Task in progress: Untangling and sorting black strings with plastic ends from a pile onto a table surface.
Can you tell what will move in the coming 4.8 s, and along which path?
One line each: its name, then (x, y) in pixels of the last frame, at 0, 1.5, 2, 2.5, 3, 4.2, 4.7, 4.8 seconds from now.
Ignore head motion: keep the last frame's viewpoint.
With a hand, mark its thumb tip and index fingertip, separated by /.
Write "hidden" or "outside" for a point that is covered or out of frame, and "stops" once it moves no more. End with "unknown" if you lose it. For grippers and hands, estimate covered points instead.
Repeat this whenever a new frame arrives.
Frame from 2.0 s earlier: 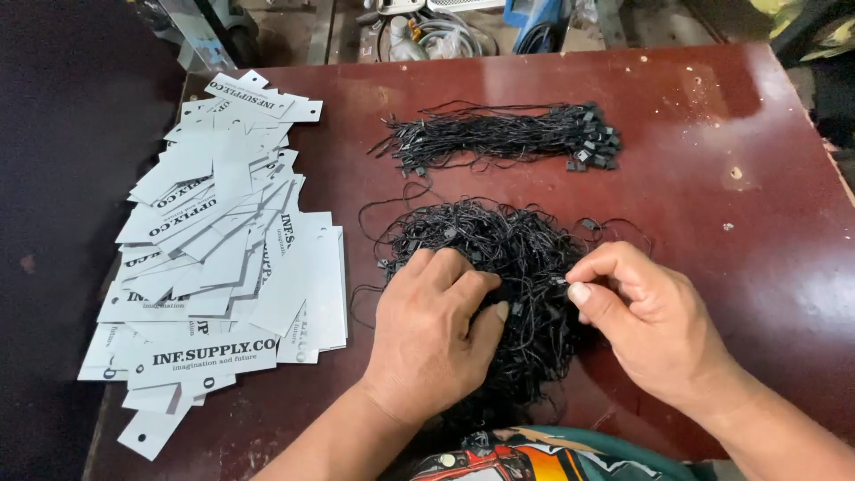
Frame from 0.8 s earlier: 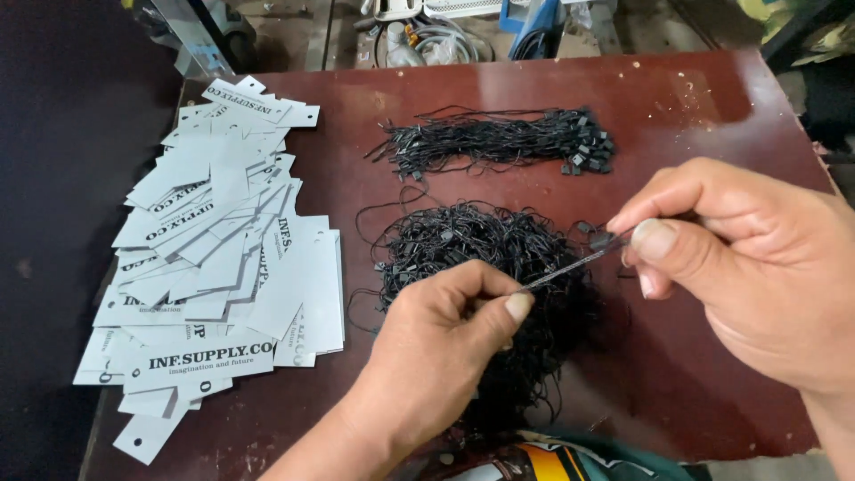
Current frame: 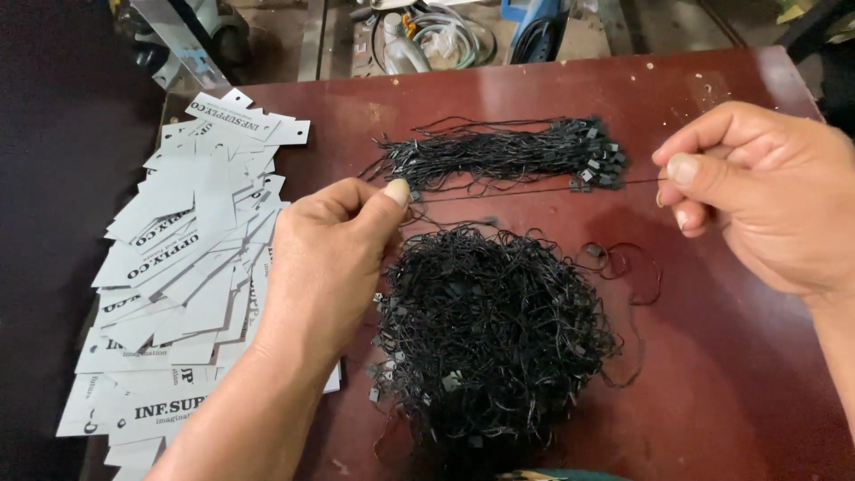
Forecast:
black string with plastic ends: (534, 191) (524, 126) (507, 124) (506, 120) (505, 114) hidden hidden hidden
left hand: (403, 183)/(391, 240) (418, 140)/(421, 153) (389, 107)/(386, 112) (403, 112)/(392, 118) (410, 123)/(411, 125) (500, 166)/(456, 103) (467, 137)/(436, 97) (452, 133)/(419, 93)
right hand: (668, 162)/(666, 159) (635, 120)/(637, 117) (621, 115)/(627, 124) (603, 103)/(598, 103) (605, 104)/(598, 106) (588, 125)/(574, 115) (680, 74)/(648, 73) (707, 87)/(674, 83)

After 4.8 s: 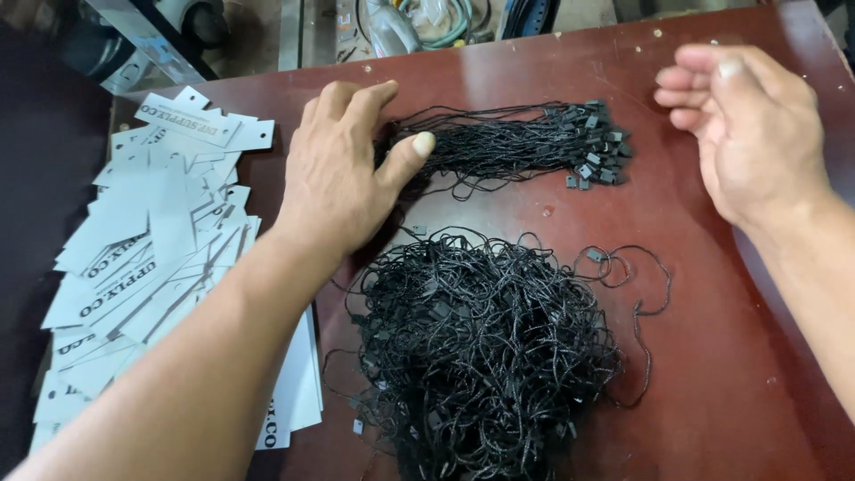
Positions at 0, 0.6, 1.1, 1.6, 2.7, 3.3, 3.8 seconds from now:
black string with plastic ends: hidden hidden hidden (605, 291) (581, 349) (592, 293) (633, 323)
left hand: (426, 136)/(388, 87) (485, 350)/(460, 281) (481, 354)/(453, 287) (481, 352)/(454, 288) (550, 388)/(504, 260) (470, 369)/(488, 323) (522, 393)/(517, 426)
right hand: (725, 62)/(684, 58) (659, 258)/(643, 247) (603, 271)/(590, 248) (612, 269)/(616, 271) (607, 345)/(590, 337) (804, 197)/(777, 149) (772, 247)/(762, 219)

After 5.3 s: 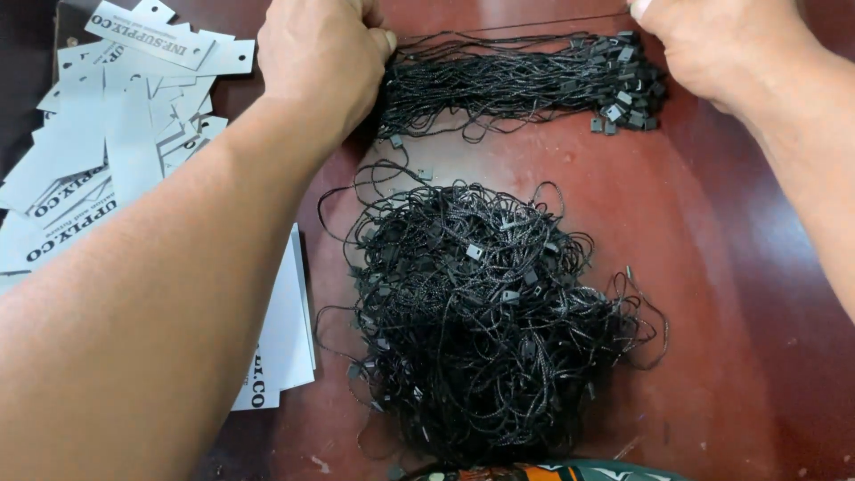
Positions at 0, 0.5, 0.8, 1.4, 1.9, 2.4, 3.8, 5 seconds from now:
left hand: (385, 37)/(373, 47) (375, 38)/(378, 45) (382, 38)/(378, 39) (360, 56)/(365, 59) (397, 9)/outside (430, 42)/(402, 6) (484, 281)/(472, 228) (508, 310)/(521, 278)
right hand: (677, 23)/(673, 33) (640, 12)/(617, 21) (654, 17)/(612, 23) (660, 19)/(614, 20) outside (720, 29)/outside (630, 255)/(634, 262) (608, 335)/(619, 339)

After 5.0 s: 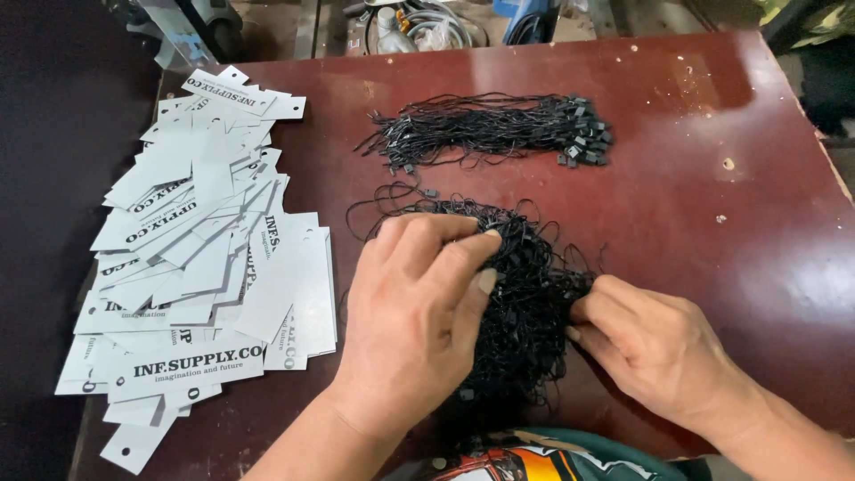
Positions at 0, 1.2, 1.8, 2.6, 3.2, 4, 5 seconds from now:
black string with plastic ends: (572, 310) (560, 187) (501, 153) (485, 111) hidden hidden hidden
black string with plastic ends: hidden hidden hidden hidden hidden (588, 290) (500, 95)
left hand: (486, 268)/(494, 243) (433, 247)/(441, 259) (391, 149)/(389, 169) (384, 120)/(380, 127) (366, 127)/(365, 123) (622, 338)/(578, 201) (395, 105)/(392, 114)
right hand: (574, 320)/(583, 323) (685, 143)/(669, 132) (607, 149)/(612, 145) (592, 107)/(589, 110) (643, 125)/(637, 112) (605, 290)/(600, 299) (605, 81)/(610, 78)

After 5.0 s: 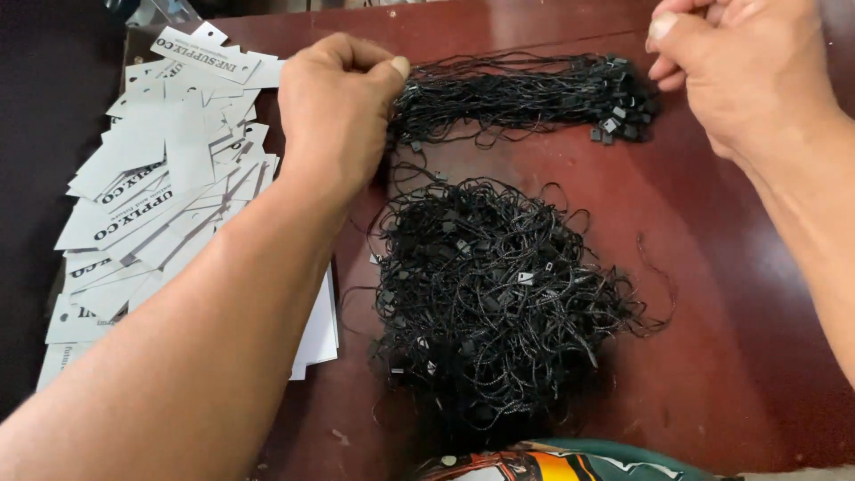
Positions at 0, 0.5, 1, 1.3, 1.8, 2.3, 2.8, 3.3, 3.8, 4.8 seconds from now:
black string with plastic ends: (529, 48) (515, 59) hidden hidden hidden hidden hidden hidden hidden hidden
black string with plastic ends: hidden hidden hidden hidden hidden (598, 279) (563, 272) (627, 296) (720, 244) (549, 188)
left hand: (402, 64)/(399, 76) (394, 69)/(397, 79) (380, 68)/(396, 70) (375, 124)/(381, 86) (497, 270)/(490, 260) (534, 279)/(507, 295) (513, 272)/(504, 289) (640, 335)/(628, 304) (628, 351)/(604, 176) (414, 233)/(425, 256)
right hand: (659, 28)/(666, 24) (632, 54)/(630, 51) (644, 51)/(634, 43) (699, 129)/(690, 112) (631, 270)/(628, 257) (623, 288)/(614, 274) (610, 278)/(620, 278) (664, 282)/(669, 269) (736, 250)/(732, 218) (663, 149)/(679, 134)

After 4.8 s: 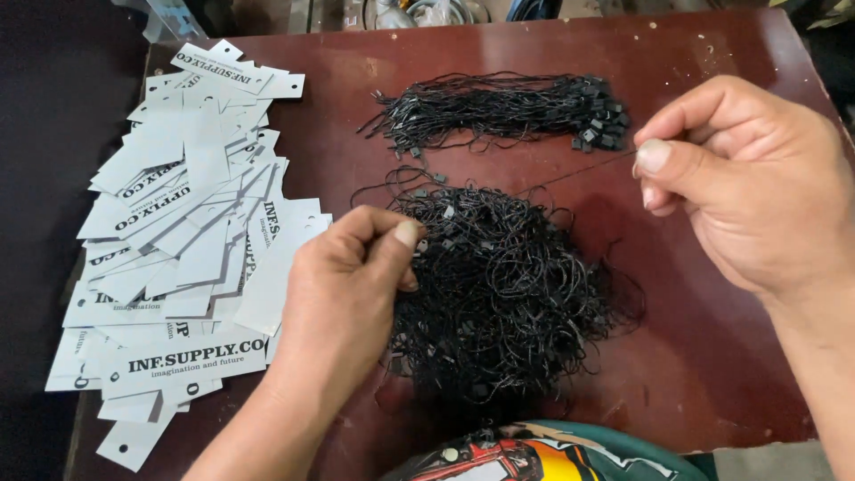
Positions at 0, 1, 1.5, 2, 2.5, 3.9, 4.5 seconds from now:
black string with plastic ends: (534, 187) (509, 89) (501, 91) hidden hidden hidden hidden
left hand: (415, 227)/(425, 249) (393, 102)/(392, 113) (396, 105)/(393, 119) (366, 108)/(372, 109) (476, 328)/(461, 311) (553, 292)/(563, 241) (562, 290)/(563, 261)
right hand: (631, 155)/(644, 141) (619, 76)/(618, 71) (609, 88)/(604, 89) (657, 127)/(648, 105) (558, 324)/(548, 309) (578, 278)/(565, 268) (590, 275)/(578, 263)

